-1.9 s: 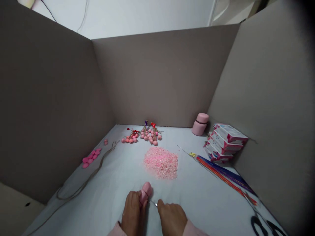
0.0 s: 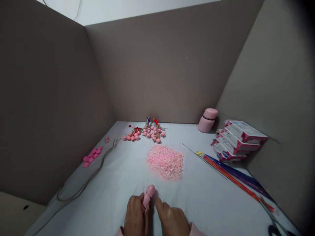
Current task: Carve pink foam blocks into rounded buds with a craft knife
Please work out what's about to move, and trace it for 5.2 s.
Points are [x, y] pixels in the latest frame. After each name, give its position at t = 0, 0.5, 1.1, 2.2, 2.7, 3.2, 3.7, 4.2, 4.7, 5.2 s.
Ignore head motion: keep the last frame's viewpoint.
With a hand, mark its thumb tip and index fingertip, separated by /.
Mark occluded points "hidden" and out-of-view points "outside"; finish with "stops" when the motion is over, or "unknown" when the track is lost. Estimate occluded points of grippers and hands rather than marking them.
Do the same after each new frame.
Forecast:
large pink foam block: [148, 197] [147, 197] [149, 198] [147, 196] [146, 195] [142, 195] stops
left hand: [147, 204]/[145, 196] [145, 203]/[144, 196] [145, 204]/[147, 199] [146, 203]/[145, 197] [145, 202]/[144, 196] [142, 200]/[142, 194] stops
right hand: [168, 210]/[156, 201] [169, 210]/[161, 207] [168, 210]/[157, 202] [165, 209]/[153, 197] [165, 209]/[155, 200] [165, 210]/[158, 206] [161, 216]/[153, 202] [161, 214]/[155, 206] [162, 210]/[157, 204] [160, 204]/[151, 194]

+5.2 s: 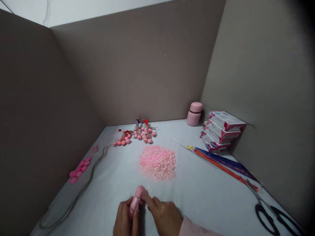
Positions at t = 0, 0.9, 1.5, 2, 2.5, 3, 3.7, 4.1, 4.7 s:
yellow craft knife: [145, 203] [145, 203] [150, 204] [147, 202] [147, 202] [146, 202] [147, 204] [149, 204] [153, 204]
right hand: [156, 207]/[145, 199] [158, 206]/[145, 196] [160, 206]/[150, 197] [156, 205]/[147, 201] [157, 206]/[147, 201] [154, 207]/[145, 201] [157, 208]/[149, 205] [157, 206]/[150, 204] [153, 205]/[145, 200]

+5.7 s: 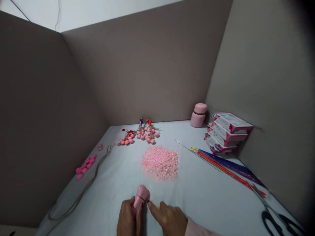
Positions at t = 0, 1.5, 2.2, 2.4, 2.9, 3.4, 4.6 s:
right hand: [157, 207]/[151, 204] [156, 207]/[148, 200] [153, 204]/[146, 200] [154, 206]/[147, 201] [155, 207]/[147, 201] [157, 208]/[148, 202] [160, 209]/[152, 205]

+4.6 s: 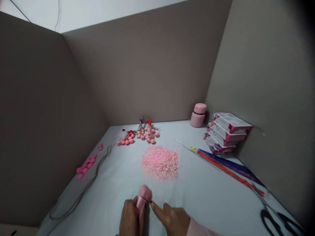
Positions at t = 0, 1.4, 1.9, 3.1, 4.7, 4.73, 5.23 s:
large pink foam block: [143, 198] [142, 198] [141, 198] [141, 198] [133, 202] [133, 202] [131, 204]
small pink foam piece: hidden hidden hidden hidden [144, 189] [144, 189] [147, 182]
yellow craft knife: [151, 203] [149, 202] [149, 202] [150, 201] [150, 195] [150, 195] [153, 190]
right hand: [160, 208]/[152, 204] [162, 210]/[150, 202] [160, 207]/[152, 204] [160, 209]/[148, 200] [164, 206]/[152, 197] [164, 205]/[152, 196] [167, 202]/[152, 192]

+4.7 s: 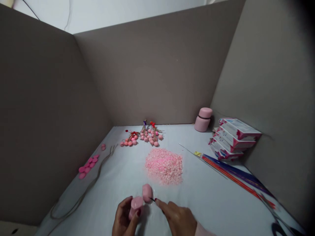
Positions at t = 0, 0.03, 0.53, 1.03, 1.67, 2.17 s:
small pink foam piece: [147, 193] [147, 193] [151, 186] [151, 187] [125, 182] [122, 182]
yellow craft knife: [154, 200] [153, 200] [156, 195] [159, 192] [157, 193] [157, 195]
right hand: [167, 212]/[155, 201] [167, 211]/[155, 201] [171, 208]/[156, 196] [170, 201]/[158, 190] [168, 203]/[157, 193] [169, 206]/[157, 194]

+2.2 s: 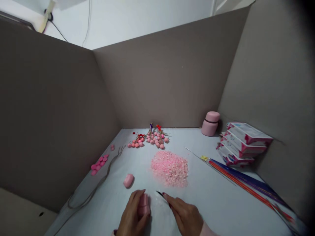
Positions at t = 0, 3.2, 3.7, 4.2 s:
yellow craft knife: [162, 195] [153, 216] [154, 216] [158, 211]
right hand: [174, 206]/[162, 194] [162, 221]/[154, 216] [163, 221]/[156, 217] [172, 224]/[160, 212]

